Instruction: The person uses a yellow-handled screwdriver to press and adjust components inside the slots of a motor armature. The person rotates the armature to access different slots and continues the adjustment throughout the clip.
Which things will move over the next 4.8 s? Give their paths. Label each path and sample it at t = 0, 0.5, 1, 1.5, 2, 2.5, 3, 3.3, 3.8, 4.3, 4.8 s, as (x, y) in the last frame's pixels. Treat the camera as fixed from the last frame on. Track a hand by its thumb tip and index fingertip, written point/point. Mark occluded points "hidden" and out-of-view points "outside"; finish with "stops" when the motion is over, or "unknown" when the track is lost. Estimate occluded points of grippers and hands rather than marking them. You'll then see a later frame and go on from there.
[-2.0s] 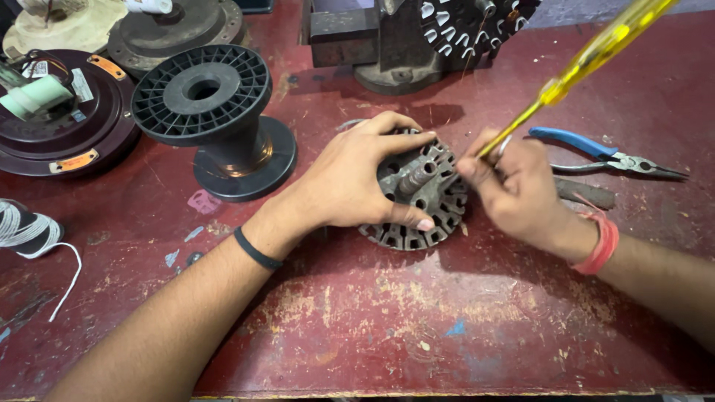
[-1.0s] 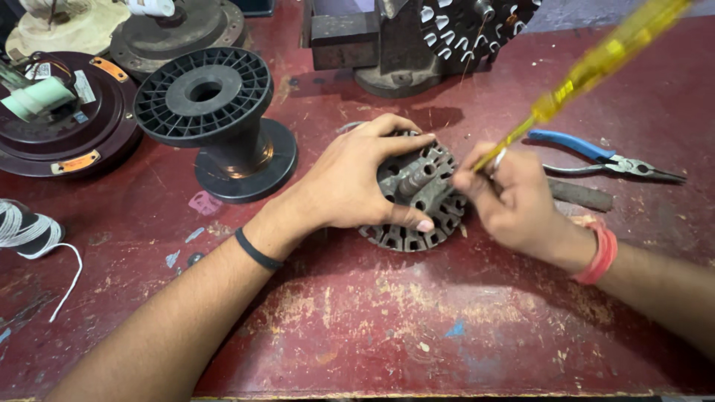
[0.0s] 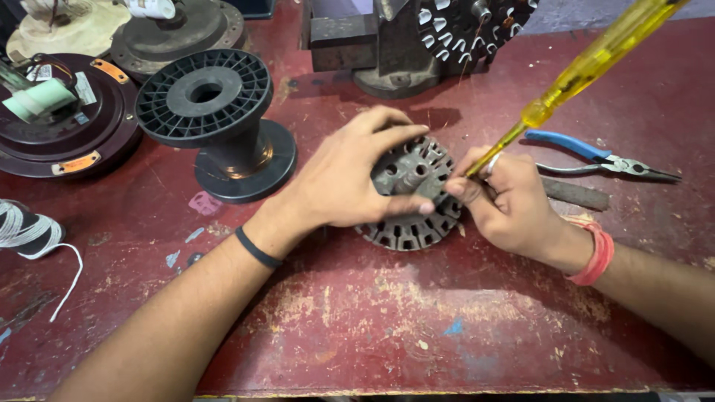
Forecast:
yellow-handled screwdriver: (538, 113) (543, 101) (553, 95) (519, 104) (514, 119) (516, 123) (519, 123) (511, 107) (516, 107) (486, 139) (508, 120)
left hand: (432, 216)/(423, 127) (418, 235)/(415, 140) (408, 247)/(426, 139) (408, 254)/(426, 143) (401, 255)/(433, 145) stops
right hand: (452, 179)/(461, 186) (455, 168)/(459, 180) (463, 164)/(466, 176) (449, 188)/(450, 188) (444, 198)/(449, 198) (440, 199)/(447, 198) (442, 197)/(449, 196) (441, 192)/(452, 188) (439, 192)/(456, 187) (434, 216)/(441, 210) (445, 209)/(443, 198)

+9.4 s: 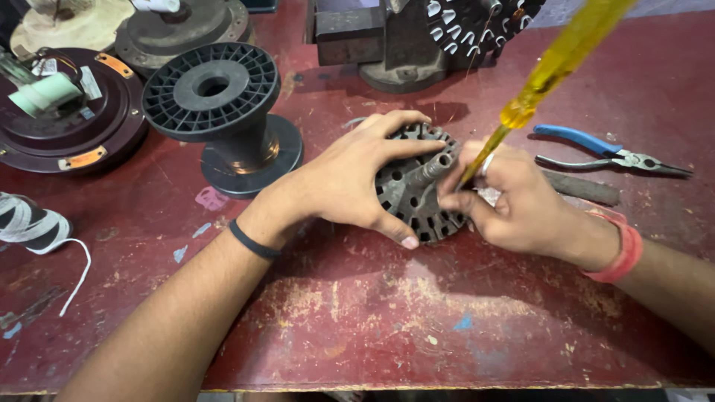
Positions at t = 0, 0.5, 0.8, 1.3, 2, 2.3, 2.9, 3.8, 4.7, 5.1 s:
yellow-handled screwdriver: (518, 114) (514, 120) (512, 129) (521, 113) (520, 120) (516, 120) (513, 119) (522, 112) (541, 95) (617, 60)
left hand: (405, 249)/(439, 141) (406, 250)/(437, 143) (407, 250)/(439, 141) (406, 249)/(439, 144) (405, 250)/(438, 144) (406, 250)/(437, 143) (407, 250)/(438, 143) (405, 250)/(438, 144) (421, 250)/(434, 140) (444, 240)/(456, 139)
right hand: (447, 203)/(448, 196) (449, 205)/(448, 199) (449, 214)/(450, 207) (448, 204)/(451, 197) (451, 205)/(452, 199) (452, 206)/(453, 200) (452, 210)/(449, 204) (444, 201)/(450, 192) (450, 183)/(461, 173) (518, 112)/(503, 127)

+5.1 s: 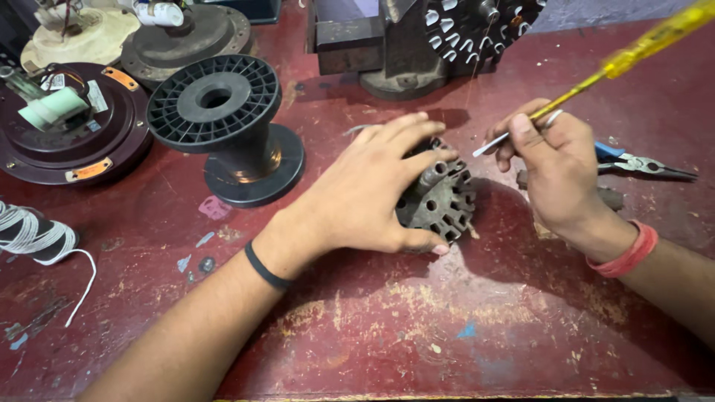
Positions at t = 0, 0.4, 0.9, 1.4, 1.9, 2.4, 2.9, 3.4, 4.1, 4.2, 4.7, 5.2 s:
yellow-handled screwdriver: (618, 65) (560, 58) (548, 76) (523, 68) (535, 73) (569, 78) (555, 75) (556, 76) (542, 76) (546, 74) (551, 72) (550, 70)
left hand: (445, 248)/(456, 147) (448, 245)/(434, 140) (444, 253)/(434, 138) (446, 253)/(435, 141) (446, 252)/(437, 141) (457, 233)/(422, 128) (460, 236)/(427, 135) (459, 235)/(427, 133) (459, 237)/(426, 137) (460, 237)/(428, 135) (459, 238)/(426, 135) (447, 250)/(435, 147)
right hand: (518, 118)/(503, 133) (477, 140)/(480, 145) (464, 157)/(468, 146) (459, 156)/(463, 141) (454, 155)/(465, 146) (468, 141)/(480, 136) (460, 139)/(471, 135) (463, 138)/(471, 135) (452, 140)/(462, 136) (458, 137)/(467, 133) (461, 138)/(469, 137) (460, 144)/(469, 140)

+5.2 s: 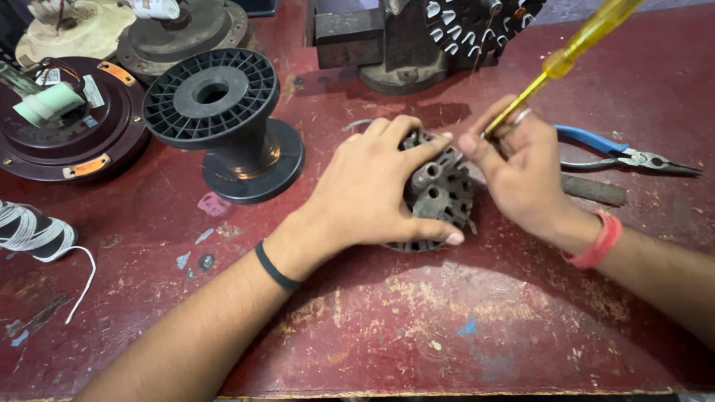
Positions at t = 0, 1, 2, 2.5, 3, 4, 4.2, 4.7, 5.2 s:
yellow-handled screwdriver: (559, 64) (560, 65) (527, 70) (568, 152) (541, 268) (527, 270) (532, 266) (531, 267) (525, 262)
left hand: (452, 246)/(440, 143) (441, 247)/(452, 137) (442, 247)/(450, 138) (445, 243)/(450, 137) (441, 212)/(427, 126) (436, 196)/(430, 128) stops
right hand: (465, 139)/(474, 136) (461, 158)/(474, 144) (453, 161)/(458, 146) (458, 171)/(471, 169) (456, 200)/(470, 194) (454, 192)/(471, 193) stops

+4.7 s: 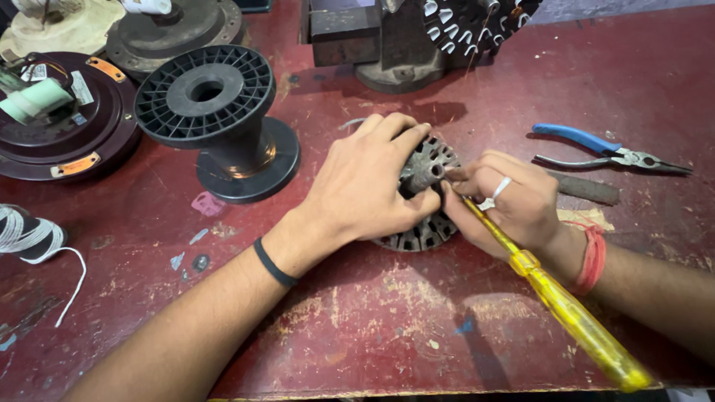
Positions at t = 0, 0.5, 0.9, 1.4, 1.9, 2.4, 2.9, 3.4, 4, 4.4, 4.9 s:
yellow-handled screwdriver: (524, 262) (519, 258) (524, 271) (526, 276) (520, 275) (519, 265) (519, 254) (520, 244) (632, 174) (634, 140) (586, 90)
left hand: (432, 191)/(426, 126) (430, 194)/(425, 129) (434, 194)/(425, 125) (433, 195)/(425, 125) (433, 194)/(427, 125) (429, 192)/(425, 124) (429, 195)/(425, 128) (427, 197)/(423, 127) (443, 208)/(437, 126) (428, 221)/(447, 135) (444, 234)/(437, 141)
right hand: (448, 189)/(464, 192) (447, 185)/(463, 190) (446, 189)/(459, 192) (446, 192)/(461, 193) (442, 190)/(462, 193) (445, 184)/(468, 192) (447, 181)/(468, 185) (442, 178)/(462, 184) (506, 129)/(521, 121) (493, 139)/(486, 118) (461, 163)/(467, 167)

